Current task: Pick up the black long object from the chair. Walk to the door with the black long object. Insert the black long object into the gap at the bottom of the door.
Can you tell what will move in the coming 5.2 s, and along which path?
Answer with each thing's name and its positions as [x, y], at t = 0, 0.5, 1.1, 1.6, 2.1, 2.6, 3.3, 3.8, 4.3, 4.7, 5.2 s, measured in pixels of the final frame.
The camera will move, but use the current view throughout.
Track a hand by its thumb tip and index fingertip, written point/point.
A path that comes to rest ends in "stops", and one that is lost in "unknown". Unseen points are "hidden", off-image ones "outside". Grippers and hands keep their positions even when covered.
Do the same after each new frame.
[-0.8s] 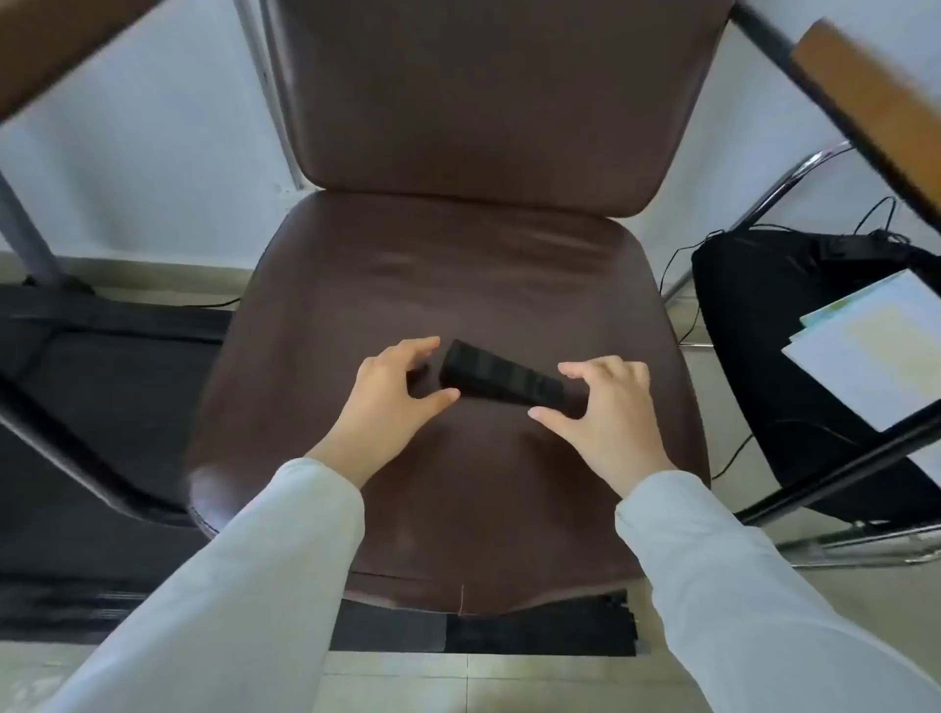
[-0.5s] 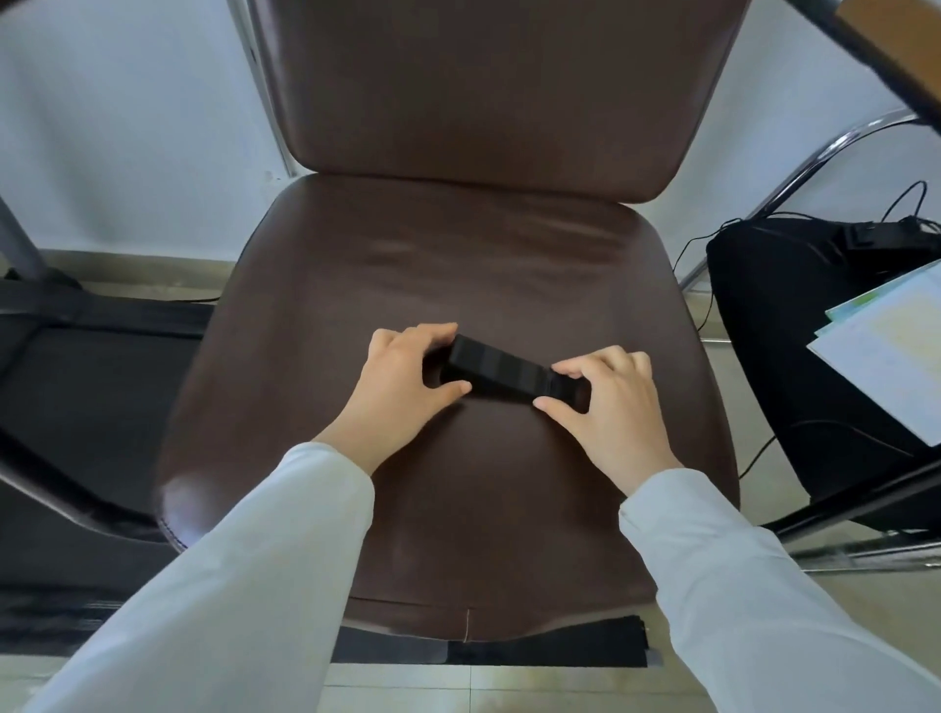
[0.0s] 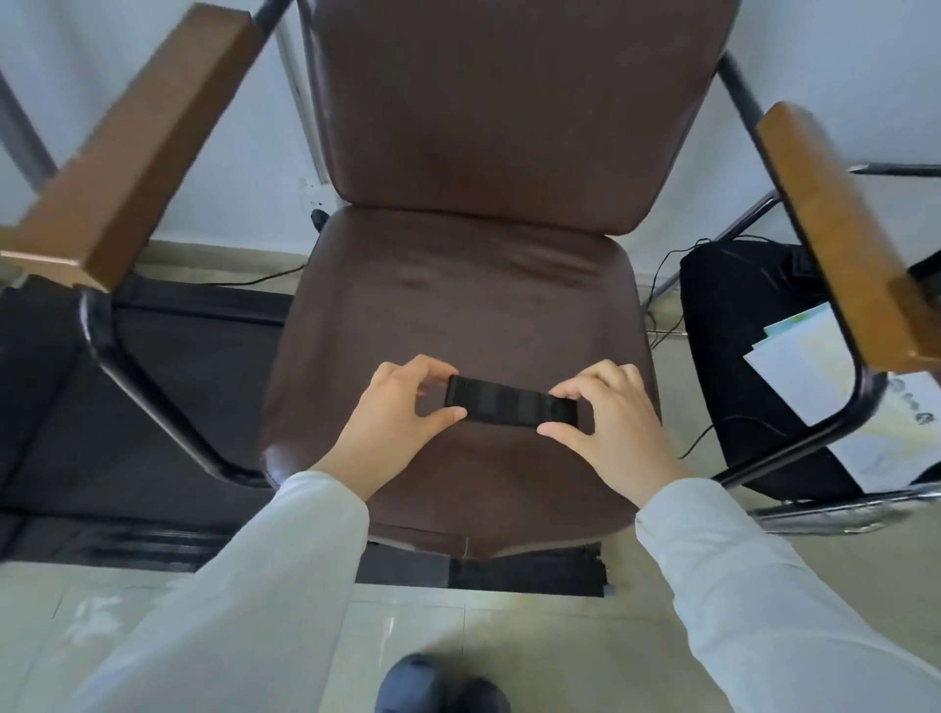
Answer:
black ribbed door wedge: [512, 403] [523, 595] hidden hidden hidden hidden hidden hidden hidden hidden hidden
left hand: [466, 410]/[464, 375] outside/[374, 581] unknown
right hand: [537, 422]/[548, 391] [621, 615]/[608, 491] unknown

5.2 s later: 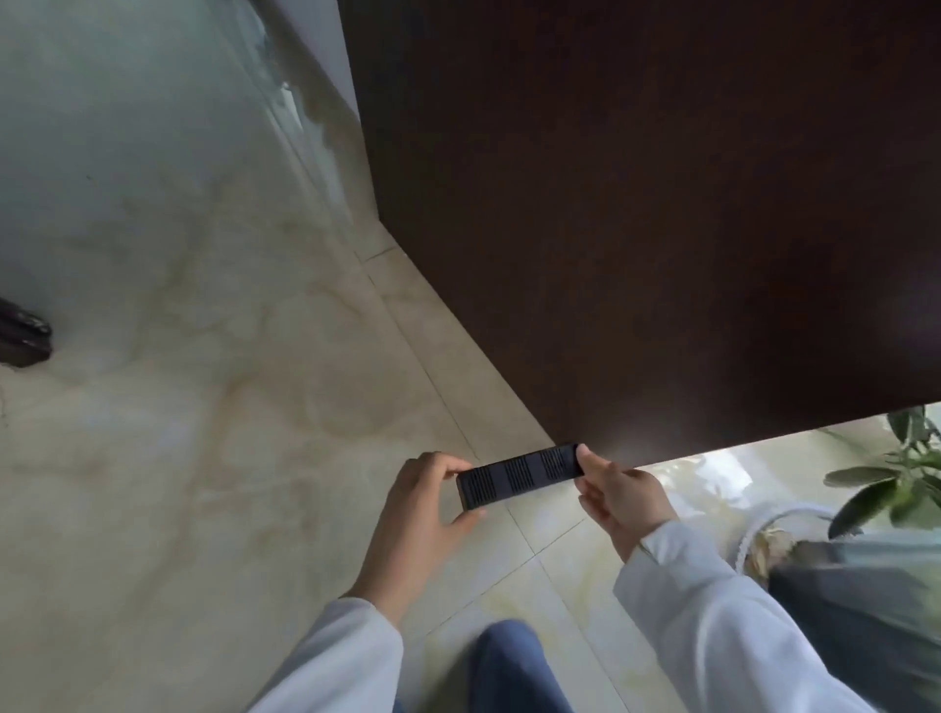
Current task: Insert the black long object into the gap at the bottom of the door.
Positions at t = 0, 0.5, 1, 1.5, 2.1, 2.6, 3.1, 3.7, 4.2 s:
black ribbed door wedge: [519, 475] [508, 459] [501, 445] [507, 446] [499, 441] stops
dark brown wooden door: [647, 206] [647, 206] [647, 206] [647, 206] [597, 369] [584, 365] [572, 373] [571, 371] [566, 381]
left hand: [480, 510]/[472, 470] [486, 471]/[488, 446] [480, 459]/[480, 439] [487, 458]/[485, 439] [480, 452]/[480, 435] [477, 441]/[482, 427] [477, 440]/[482, 427] [472, 438]/[478, 425] [472, 444]/[474, 432]
right hand: [575, 447]/[576, 464] [544, 448]/[545, 456] [528, 437]/[529, 442] [552, 465]/[549, 466] [595, 464]/[610, 458] [584, 475]/[597, 477] [555, 491]/[573, 507] [554, 492]/[571, 507] [549, 494]/[554, 505]

